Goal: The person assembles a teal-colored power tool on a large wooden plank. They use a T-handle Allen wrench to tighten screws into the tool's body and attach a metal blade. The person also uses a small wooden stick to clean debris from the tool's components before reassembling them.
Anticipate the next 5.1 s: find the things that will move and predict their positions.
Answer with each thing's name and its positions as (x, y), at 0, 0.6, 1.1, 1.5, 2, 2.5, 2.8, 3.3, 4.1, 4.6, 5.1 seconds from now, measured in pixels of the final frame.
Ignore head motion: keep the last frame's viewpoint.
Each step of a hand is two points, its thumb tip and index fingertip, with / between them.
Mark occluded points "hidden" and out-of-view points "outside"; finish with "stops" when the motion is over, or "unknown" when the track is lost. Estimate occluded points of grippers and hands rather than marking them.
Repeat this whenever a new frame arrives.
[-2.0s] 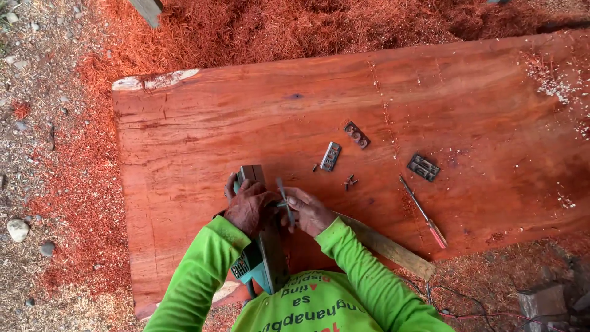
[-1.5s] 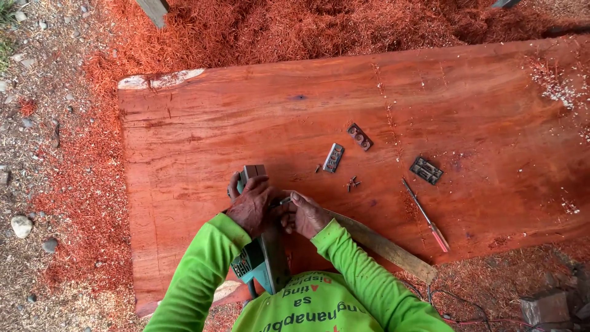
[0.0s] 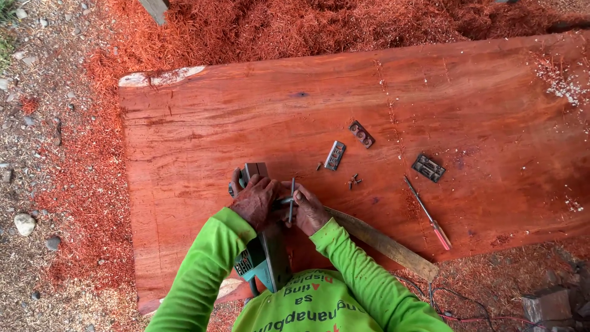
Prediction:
T-handle wrench: (290, 200) (291, 199) (291, 200) (292, 200) (371, 191) (337, 209) (289, 203) (275, 204) (280, 207) (284, 198) (283, 195)
left hand: (281, 193)/(276, 196) (278, 209)/(284, 193) (278, 210)/(277, 197) (280, 193)/(269, 201) (301, 192)/(292, 188) (303, 147)/(302, 134) (259, 208)/(242, 181) (257, 220)/(228, 184) (261, 215)/(225, 180) (283, 178)/(258, 146) (277, 178)/(265, 165)
right hand: (295, 191)/(284, 184) (295, 191)/(282, 184) (293, 190)/(282, 186) (292, 204)/(290, 198) (375, 193)/(375, 189) (338, 209)/(337, 205) (293, 202)/(292, 200) (279, 203)/(279, 203) (280, 211)/(279, 211) (278, 198)/(277, 205) (274, 204)/(277, 207)

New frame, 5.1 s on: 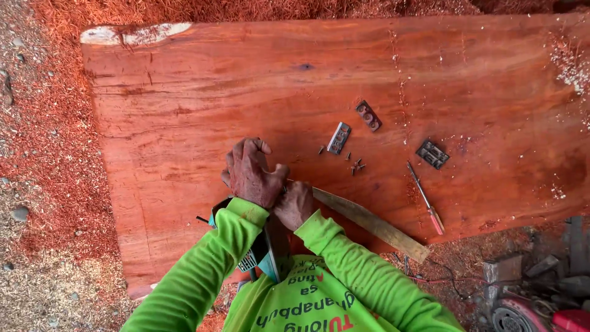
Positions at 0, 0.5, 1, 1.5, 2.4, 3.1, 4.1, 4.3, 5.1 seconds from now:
teal electric planer: (265, 224) (267, 213) (263, 213) (255, 216) (254, 215) (256, 214) (260, 219) stops
left hand: (279, 170)/(267, 156) (277, 169)/(263, 145) (275, 197)/(274, 165) (272, 198)/(269, 185) (269, 200)/(267, 184) (275, 199)/(269, 180) (280, 195)/(272, 183) (276, 193)/(272, 179) (278, 200)/(272, 186)
right hand: (275, 197)/(277, 200) (273, 191)/(280, 189) (291, 189)/(278, 174) (288, 185)/(277, 170) (288, 184)/(272, 175) (285, 174)/(276, 165) (285, 177)/(275, 164) (288, 177)/(273, 168) (286, 180)/(277, 162)

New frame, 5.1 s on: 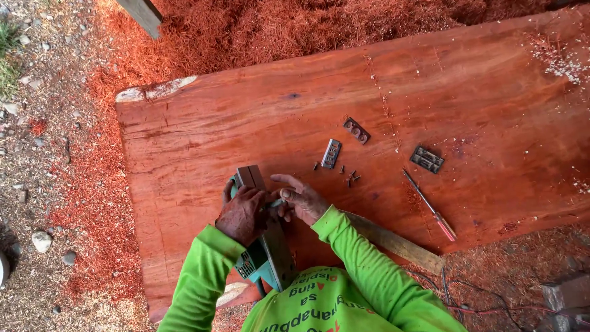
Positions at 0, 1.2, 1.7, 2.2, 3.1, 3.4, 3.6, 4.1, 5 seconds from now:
teal electric planer: (261, 231) (267, 224) (267, 224) (257, 227) (256, 223) (256, 221) (252, 221) (256, 227) (255, 229)
T-handle wrench: (277, 202) (375, 186) stops
three-hole metal clamp plate: hidden hidden hidden (267, 209) (329, 96) (341, 132) (332, 144) stops
left hand: (273, 210)/(268, 198) (327, 178)/(323, 177) (257, 189)/(256, 183) (277, 247)/(255, 219) (245, 241)/(236, 222) (237, 238)/(229, 221) (231, 235)/(222, 219) (269, 246)/(254, 221) (266, 245)/(247, 219)
right hand: (280, 191)/(274, 178) (374, 191)/(375, 183) (345, 193)/(348, 179) (278, 218)/(270, 204) (309, 117)/(299, 105) (299, 152)/(296, 147) (304, 159)/(303, 153) (273, 211)/(275, 207) (271, 211)/(272, 206)

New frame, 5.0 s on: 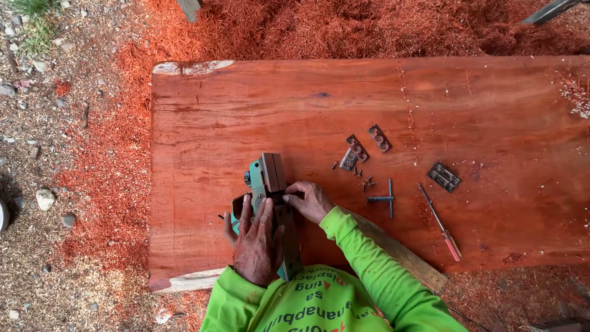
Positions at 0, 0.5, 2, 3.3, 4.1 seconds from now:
teal electric planer: (271, 214) (267, 210) (280, 233) stops
pointed wooden stick: (387, 243) (387, 243) (391, 258) outside outside
metal planer blade: (280, 196) (279, 194) (312, 267) outside outside
left hand: (283, 230)/(270, 202) (294, 237)/(275, 199) (316, 271)/(309, 272) outside outside
right hand: (287, 200)/(289, 196) (286, 197)/(285, 196) (406, 277)/(396, 247) outside outside

